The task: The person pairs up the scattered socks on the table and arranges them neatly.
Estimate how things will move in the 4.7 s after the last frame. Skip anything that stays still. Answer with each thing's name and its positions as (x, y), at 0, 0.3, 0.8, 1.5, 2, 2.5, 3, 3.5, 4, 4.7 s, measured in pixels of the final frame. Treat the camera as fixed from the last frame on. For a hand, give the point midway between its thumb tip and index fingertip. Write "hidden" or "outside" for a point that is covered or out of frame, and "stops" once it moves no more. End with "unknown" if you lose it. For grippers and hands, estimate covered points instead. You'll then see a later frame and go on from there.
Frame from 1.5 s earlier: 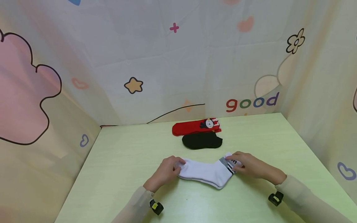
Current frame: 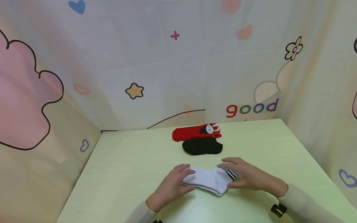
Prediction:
pair of white socks with black stripes: (206, 178) (206, 178) (207, 178) (207, 178) (206, 177) (205, 174) (204, 169) (203, 165) (202, 162) (202, 161)
left hand: (195, 175) (196, 179) (193, 178) (192, 176) (192, 174) (192, 172) (191, 168) (190, 164) (189, 161) (189, 161)

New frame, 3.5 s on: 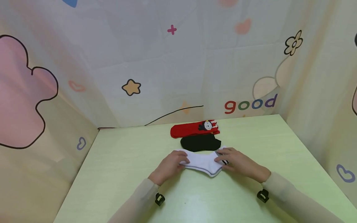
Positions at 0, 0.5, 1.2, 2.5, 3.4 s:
left hand: (188, 161) (187, 159) (187, 158) (178, 141) (168, 131)

